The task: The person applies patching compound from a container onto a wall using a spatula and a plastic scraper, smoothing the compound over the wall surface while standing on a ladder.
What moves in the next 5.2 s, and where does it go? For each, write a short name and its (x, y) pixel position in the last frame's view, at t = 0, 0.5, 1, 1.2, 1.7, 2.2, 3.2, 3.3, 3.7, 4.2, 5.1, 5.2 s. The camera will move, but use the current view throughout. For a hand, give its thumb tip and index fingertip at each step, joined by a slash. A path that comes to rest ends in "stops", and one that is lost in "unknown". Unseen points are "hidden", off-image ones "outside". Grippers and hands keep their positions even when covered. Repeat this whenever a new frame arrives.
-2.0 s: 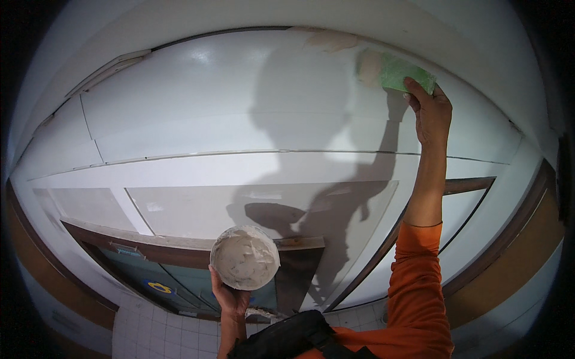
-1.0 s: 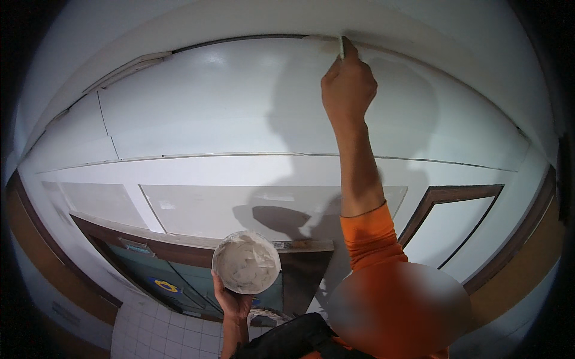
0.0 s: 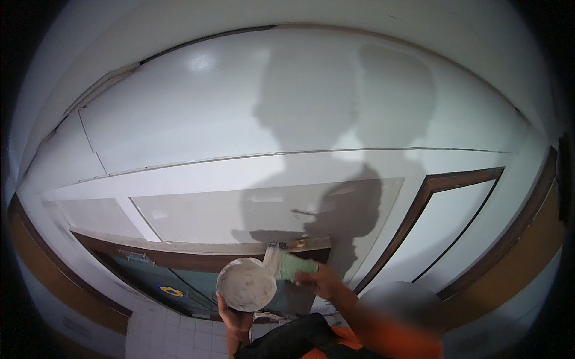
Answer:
round tub of patching compound: (246, 285) (257, 281) stops
green plastic scraper: (289, 267) (301, 257) (349, 168) (366, 91) (351, 52) (346, 49) (371, 54) (369, 68) (322, 55) (311, 54) (407, 88) (408, 86)
left hand: (215, 293)/(231, 277) (226, 288)/(243, 273) (226, 285)/(245, 268) unknown
right hand: (297, 271)/(294, 266) (315, 263)/(305, 257) (361, 186)/(354, 163) (359, 114)/(369, 90) (334, 68)/(347, 48) (336, 74)/(348, 54) (362, 73)/(369, 56) (362, 85)/(368, 65) (313, 78)/(320, 57) (300, 78)/(310, 60) (422, 101)/(424, 97) (425, 99)/(428, 96)

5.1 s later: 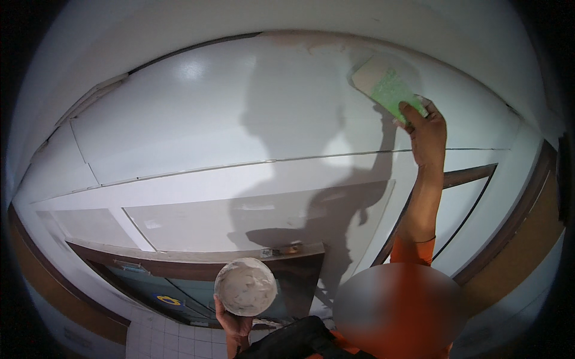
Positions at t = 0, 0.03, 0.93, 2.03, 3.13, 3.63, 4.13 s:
round tub of patching compound: (245, 286) (245, 287) (245, 288) (242, 296) (237, 304) (221, 319) (218, 316)
green plastic scraper: (388, 90) (389, 88) (362, 54) (285, 242) (272, 247) (288, 161) (257, 66)
left hand: (213, 295)/(230, 280) (214, 295)/(231, 280) (213, 296)/(229, 280) (211, 307)/(226, 290) (210, 320)/(223, 303) (197, 335)/(206, 316) (194, 333)/(202, 314)
right hand: (403, 102)/(406, 99) (407, 100)/(410, 97) (357, 62)/(363, 46) (297, 242)/(295, 238) (287, 258)/(281, 248) (300, 169)/(283, 157) (245, 85)/(260, 64)

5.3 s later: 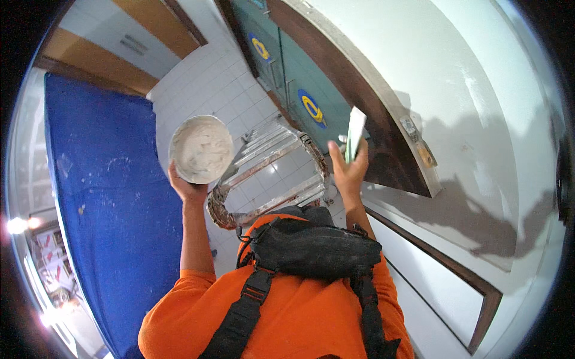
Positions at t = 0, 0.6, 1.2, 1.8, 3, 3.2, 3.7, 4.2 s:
round tub of patching compound: (201, 149) (188, 178) (201, 179) (214, 180) (270, 170) (276, 173) (283, 172) (296, 179)
green plastic scraper: (355, 134) (319, 126) (319, 127) (315, 127) (349, 152) (367, 190) (374, 210) (351, 188)
left hand: (172, 162)/(186, 146) (165, 204)/(169, 186) (171, 200)/(176, 185) (180, 190)/(188, 180) (239, 154)/(251, 159) (245, 162)/(261, 167) (252, 162)/(267, 167) (274, 177)/(276, 168)
right hand: (330, 146)/(348, 135) (300, 144)/(319, 125) (306, 144)/(320, 125) (304, 143)/(317, 124) (329, 165)/(343, 155) (350, 197)/(358, 192) (357, 213)/(362, 212) (346, 202)/(342, 187)

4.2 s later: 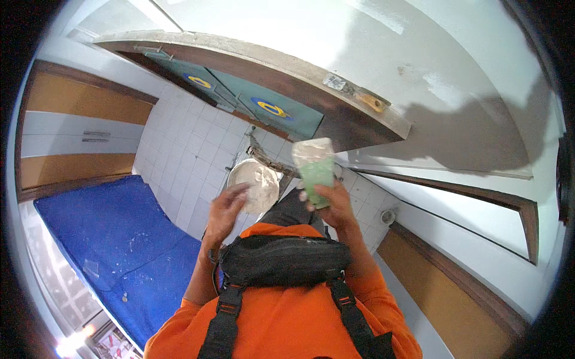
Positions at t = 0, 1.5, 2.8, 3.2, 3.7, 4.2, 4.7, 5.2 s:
green plastic scraper: (315, 171) (251, 151) (252, 146) (256, 148) (265, 150) (265, 149) (270, 149) (257, 141)
metal spatula with wooden handle: (356, 93) (289, 163) (285, 157) (290, 152) (302, 140) (297, 142) (297, 143) (293, 150)
left hand: (243, 196)/(245, 186) (257, 164)/(258, 150) (262, 162)/(262, 148) (265, 165)/(265, 148) (266, 168)/(271, 151) (263, 169)/(266, 155) (265, 169)/(269, 153) (258, 160)/(262, 143)
right hand: (315, 187)/(307, 174) (303, 187)/(305, 169) (299, 183)/(302, 164) (304, 176)/(304, 156) (325, 160)/(318, 141) (318, 155)/(310, 139) (312, 154)/(306, 141) (312, 164)/(308, 149)

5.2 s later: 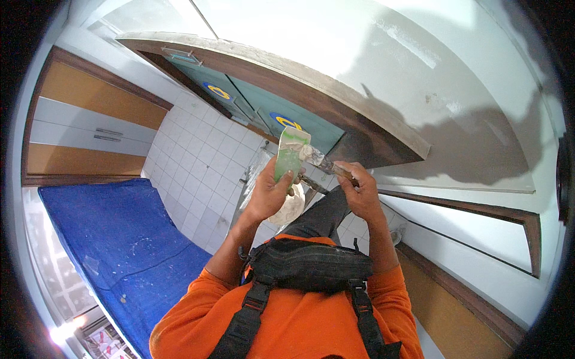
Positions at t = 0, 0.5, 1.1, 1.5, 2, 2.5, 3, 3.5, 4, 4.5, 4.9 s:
green plastic scraper: (291, 153) (296, 160) (288, 158) (297, 162) (288, 159) (297, 170) (302, 154) (312, 142) (318, 146) (335, 162) (314, 172)
metal spatula with wooden handle: (324, 164) (322, 162) (325, 167) (315, 166) (326, 170) (317, 156) (307, 152) (291, 152) (298, 155) (288, 149) (295, 148)
left hand: (292, 172)/(296, 156) (296, 179)/(298, 166) (291, 176)/(292, 161) (297, 181)/(300, 166) (291, 175)/(293, 161) (297, 183)/(300, 172) (303, 163)/(299, 156) (305, 157)/(312, 163) (307, 158)/(315, 163) (293, 162)/(301, 158) (299, 171)/(302, 161)
right hand: (340, 179)/(338, 164) (335, 178)/(332, 164) (341, 182)/(337, 167) (332, 178)/(327, 165) (340, 184)/(338, 171) (337, 170)/(331, 155) (315, 173)/(320, 162) (309, 177)/(317, 166) (316, 172)/(318, 172) (351, 171)/(349, 165) (331, 180)/(326, 174)

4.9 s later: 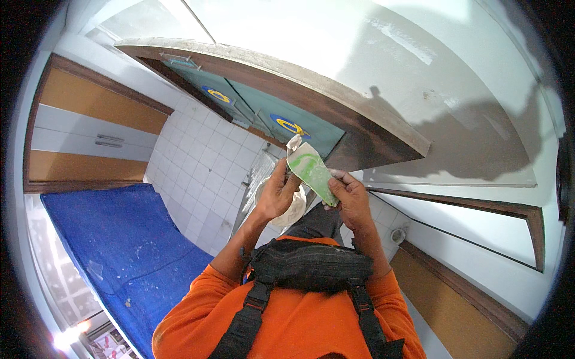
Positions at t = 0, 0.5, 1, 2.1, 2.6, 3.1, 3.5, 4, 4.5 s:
green plastic scraper: (313, 173) (311, 172) (311, 168) (328, 158) (359, 135) (463, 78) hidden hidden hidden
metal spatula with wooden handle: (293, 151) (297, 148) hidden (312, 156) (271, 138) (243, 136) (237, 134) (228, 137) (227, 137)
left hand: (298, 173)/(301, 163) (302, 175)/(304, 156) (299, 172)/(302, 155) (304, 168)/(307, 149) (281, 155)/(286, 143) (254, 148)/(260, 141) (247, 147)/(252, 140) (239, 149)/(243, 143) (237, 149)/(243, 141)
right hand: (330, 181)/(325, 175) (327, 180)/(321, 175) (326, 175)/(321, 168) (336, 162)/(329, 156) (358, 159)/(361, 136) (488, 127)/(466, 67) unknown

